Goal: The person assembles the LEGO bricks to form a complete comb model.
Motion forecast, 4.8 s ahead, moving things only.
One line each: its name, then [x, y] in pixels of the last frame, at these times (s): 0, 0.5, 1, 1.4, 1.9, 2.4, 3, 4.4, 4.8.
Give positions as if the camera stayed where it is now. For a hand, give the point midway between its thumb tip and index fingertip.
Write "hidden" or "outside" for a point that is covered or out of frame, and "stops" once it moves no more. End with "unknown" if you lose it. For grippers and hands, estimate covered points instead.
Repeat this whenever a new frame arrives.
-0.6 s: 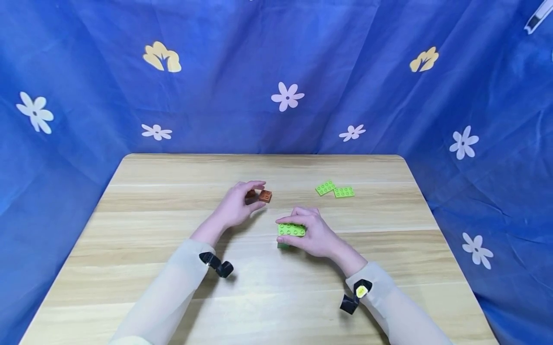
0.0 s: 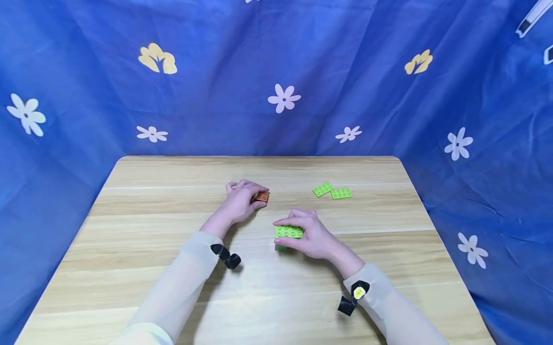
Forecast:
brown square LEGO brick: [263, 196] [263, 194] [264, 194] [265, 200] [274, 217] [280, 226] [282, 227] stops
left hand: [252, 196] [253, 193] [254, 193] [255, 201] [265, 219] [270, 227] [274, 229] stops

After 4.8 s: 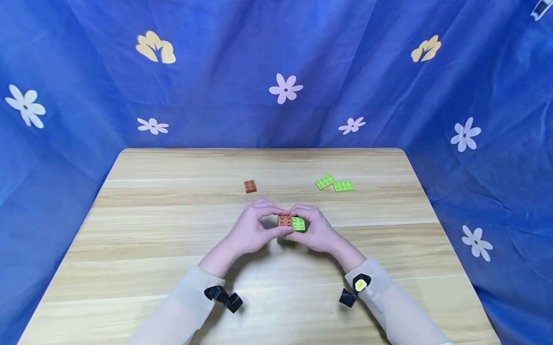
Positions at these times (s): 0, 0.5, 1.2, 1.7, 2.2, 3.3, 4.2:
right hand: [267, 229] [270, 229] [271, 228] [274, 228] [273, 229] [300, 205] [323, 186]

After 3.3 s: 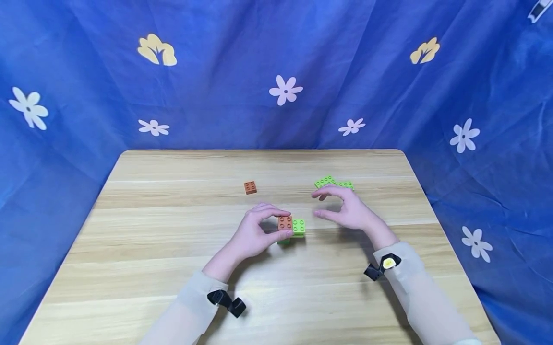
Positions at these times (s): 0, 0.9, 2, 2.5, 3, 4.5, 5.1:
lime green LEGO plate: [345, 186] [343, 186] [345, 185] [341, 187] [327, 197] [292, 221] [292, 222]
right hand: [300, 205] [323, 187] [324, 184] [319, 188] [302, 197] [265, 225] [265, 226]

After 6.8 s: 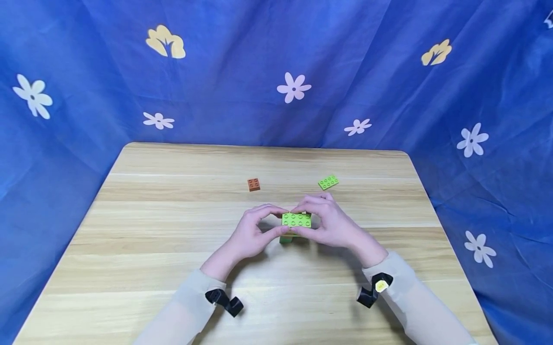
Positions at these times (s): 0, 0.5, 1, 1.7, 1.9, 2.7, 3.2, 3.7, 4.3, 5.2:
brown square LEGO brick: [254, 185] [254, 185] [254, 185] [254, 185] [254, 185] [254, 185] [254, 185] [253, 184] [253, 184] [266, 187]
left hand: [274, 222] [274, 223] [275, 223] [275, 222] [273, 223] [254, 201] [236, 180] [241, 180] [242, 183] [256, 186]

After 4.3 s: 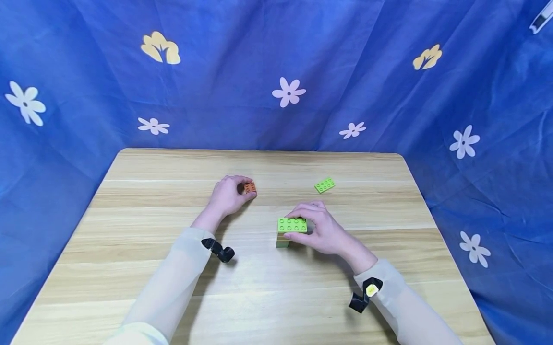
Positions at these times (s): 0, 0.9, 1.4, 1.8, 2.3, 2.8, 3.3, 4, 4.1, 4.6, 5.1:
brown square LEGO brick: [250, 188] [262, 191] [278, 210] [286, 221] stops
left hand: [239, 187] [253, 190] [271, 212] [277, 224] stops
right hand: [271, 230] [271, 230] [271, 230] [272, 230] [272, 229] [273, 230] [271, 230] [272, 231] [272, 232] [281, 225] [302, 194]

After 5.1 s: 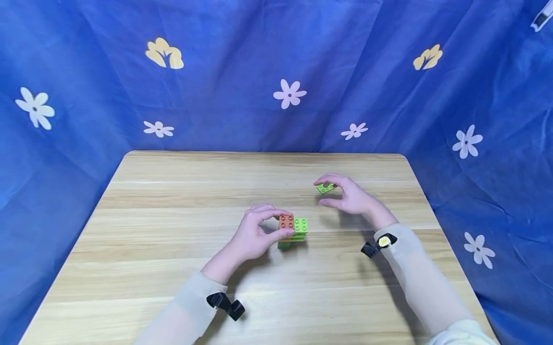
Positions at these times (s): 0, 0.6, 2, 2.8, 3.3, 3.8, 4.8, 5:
lime green LEGO plate: [327, 187] [326, 186] [330, 184] [314, 195] [299, 212] [294, 221] stops
right hand: [304, 194] [309, 189] [309, 182] [291, 197] [276, 216] [270, 224] stops

